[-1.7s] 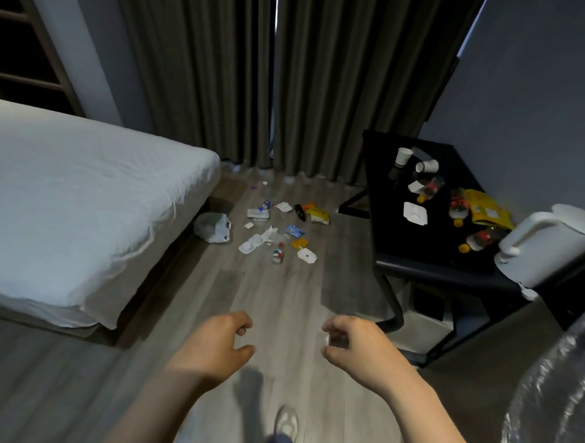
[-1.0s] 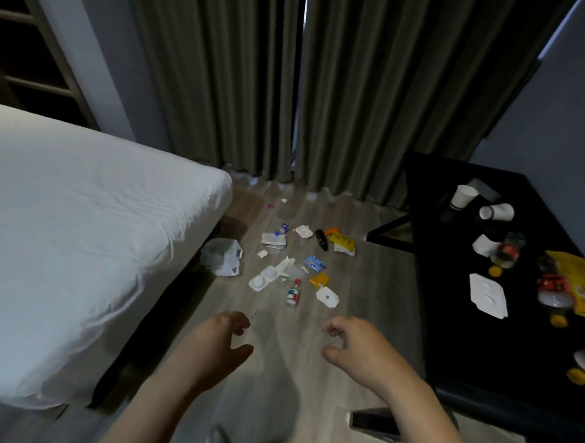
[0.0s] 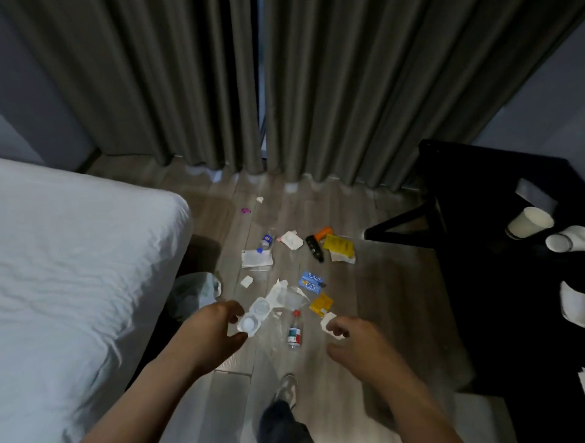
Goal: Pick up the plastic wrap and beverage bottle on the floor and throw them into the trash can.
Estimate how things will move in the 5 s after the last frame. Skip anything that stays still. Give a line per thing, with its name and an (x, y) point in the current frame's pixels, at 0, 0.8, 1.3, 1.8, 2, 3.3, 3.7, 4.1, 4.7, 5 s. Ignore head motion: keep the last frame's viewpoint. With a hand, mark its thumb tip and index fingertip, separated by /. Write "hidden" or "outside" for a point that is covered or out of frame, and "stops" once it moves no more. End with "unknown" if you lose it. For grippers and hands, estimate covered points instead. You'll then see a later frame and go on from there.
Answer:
clear water bottle with red cap: (294, 332) (294, 332) (294, 332) (294, 331) (299, 333) (305, 327) (305, 325) (305, 325) (295, 323) (289, 322)
bunch of clear and white plastic wrap: (273, 302) (273, 302) (273, 302) (278, 309) (279, 309) (289, 304) (292, 305) (290, 310) (259, 313) (254, 316)
left hand: (249, 330)/(246, 310) (263, 284)/(260, 276) (266, 312)/(267, 301) (274, 320)/(273, 311) (274, 324)/(278, 310) (286, 308)/(287, 284) (289, 307)/(294, 288) (289, 306)/(290, 299) (261, 307)/(255, 306) (257, 314)/(246, 304)
right hand: (326, 344)/(324, 327) (297, 292)/(304, 283) (288, 316)/(293, 306) (287, 323)/(299, 308) (293, 325)/(302, 313) (299, 318)/(309, 310) (298, 317)/(309, 308) (298, 318)/(309, 308) (287, 318)/(296, 305) (281, 317)/(290, 303)

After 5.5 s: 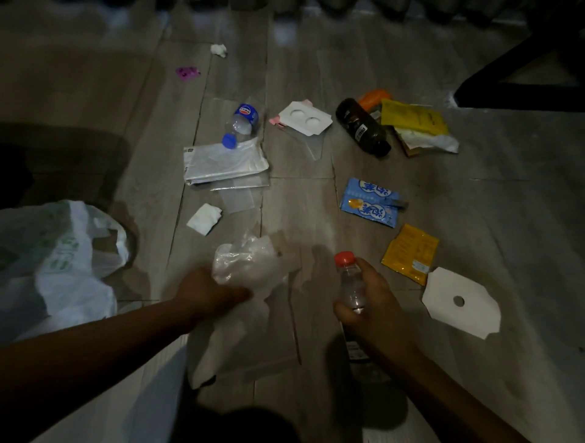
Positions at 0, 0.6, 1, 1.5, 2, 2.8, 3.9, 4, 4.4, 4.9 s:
clear water bottle with red cap: (355, 311) (437, 204) hidden hidden hidden hidden hidden hidden hidden hidden
bunch of clear and white plastic wrap: (249, 306) (259, 175) hidden hidden hidden hidden hidden hidden hidden hidden
left hand: (250, 290)/(233, 275) (266, 108)/(219, 145) unknown
right hand: (332, 301)/(349, 254) (398, 168)/(426, 137) unknown

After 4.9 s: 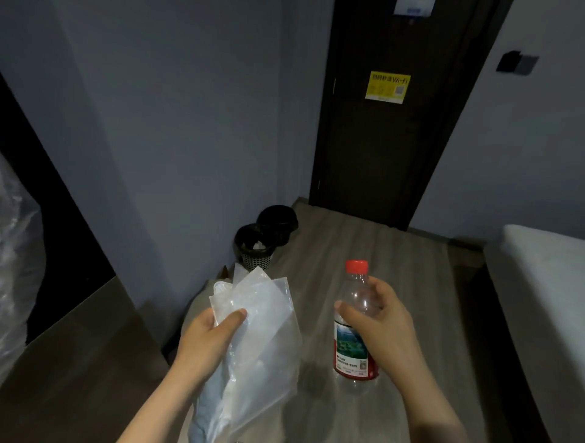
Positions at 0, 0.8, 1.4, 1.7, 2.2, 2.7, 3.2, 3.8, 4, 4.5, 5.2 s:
clear water bottle with red cap: (355, 324) (318, 241) (317, 209) (312, 207) (302, 215) (296, 230) (297, 243) (290, 236) (283, 228) (277, 223) (277, 223)
bunch of clear and white plastic wrap: (256, 345) (244, 242) (261, 212) (258, 206) (250, 214) (254, 234) (256, 248) (260, 246) stops
left hand: (242, 308)/(247, 313) (239, 195)/(241, 198) (260, 168)/(259, 172) (257, 166)/(254, 170) (252, 174)/(247, 184) (254, 199)/(247, 207) (256, 218)/(250, 224) (258, 217)/(257, 220) (258, 216)/(257, 216) (261, 201)/(259, 204) (264, 170)/(261, 176)
right hand: (338, 302)/(356, 278) (288, 183)/(297, 176) (299, 153)/(306, 145) (292, 153)/(298, 148) (282, 161)/(287, 159) (279, 183)/(283, 181) (280, 201)/(283, 199) (277, 199)/(280, 198) (276, 192)/(279, 191) (282, 191)/(282, 191) (273, 164)/(272, 165)

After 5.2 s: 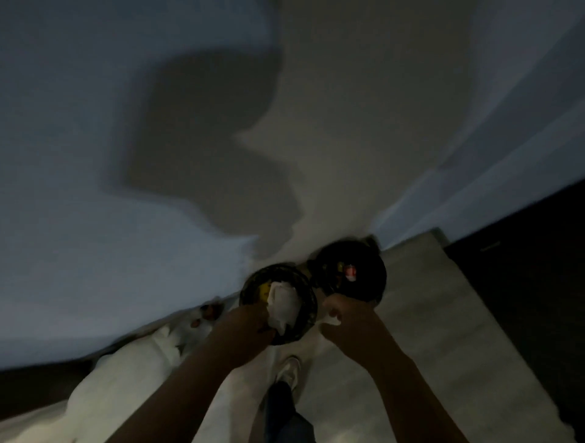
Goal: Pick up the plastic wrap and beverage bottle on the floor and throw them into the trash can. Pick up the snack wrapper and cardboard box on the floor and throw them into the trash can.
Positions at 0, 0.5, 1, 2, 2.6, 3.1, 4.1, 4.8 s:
left hand: (276, 323)/(269, 316) outside unknown
right hand: (318, 318)/(323, 307) outside/(91, 439) unknown

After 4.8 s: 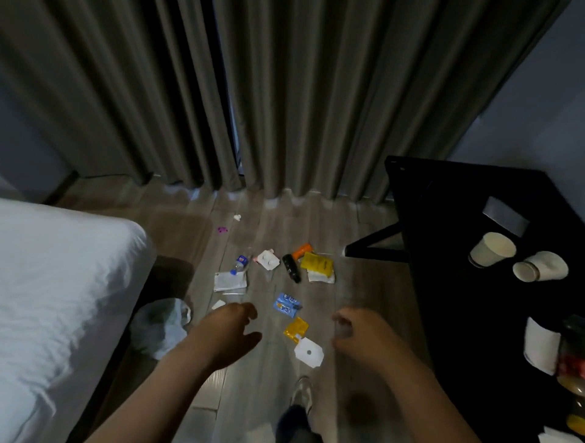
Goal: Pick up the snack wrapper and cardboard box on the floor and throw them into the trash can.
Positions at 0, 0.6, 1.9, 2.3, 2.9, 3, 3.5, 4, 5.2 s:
orange and blue snack wrappers: (295, 327) (295, 327) hidden (298, 332) (296, 322) (295, 314) (291, 312) stops
flat white cardboard piece with a hole: (309, 353) (309, 353) (307, 352) (308, 353) (313, 345) (314, 339) (317, 306) (318, 273) (317, 280)
left hand: (262, 331)/(261, 310) (276, 277)/(275, 269) unknown
right hand: (332, 340)/(330, 315) (324, 283)/(328, 273) (306, 346)/(313, 336) (307, 349)/(313, 335) (312, 339)/(315, 329) (313, 335)/(316, 322) (320, 302)/(320, 302) (320, 268)/(323, 268) (322, 275)/(333, 268)

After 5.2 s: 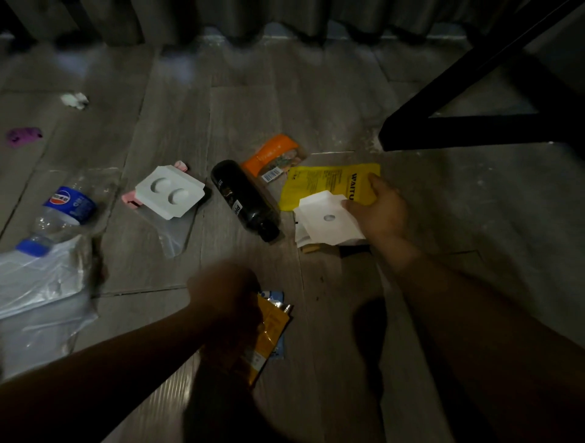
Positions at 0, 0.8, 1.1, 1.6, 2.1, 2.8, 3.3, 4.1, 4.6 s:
orange and blue snack wrappers: (265, 333) (247, 344) (238, 347) (239, 272) hidden hidden hidden hidden hidden
flat white cardboard piece with a hole: (329, 218) (315, 265) (332, 267) (393, 222) hidden hidden hidden hidden hidden
yellow snack pouch with white wrapper: (324, 185) (319, 222) (317, 226) (345, 174) hidden hidden hidden hidden hidden
left hand: (263, 316)/(259, 275) (247, 334)/(234, 314) (243, 332)/(228, 319) (242, 247)/(226, 241) unknown
right hand: (343, 200)/(370, 174) (311, 263)/(353, 225) (327, 266)/(351, 235) (395, 208)/(420, 155) unknown

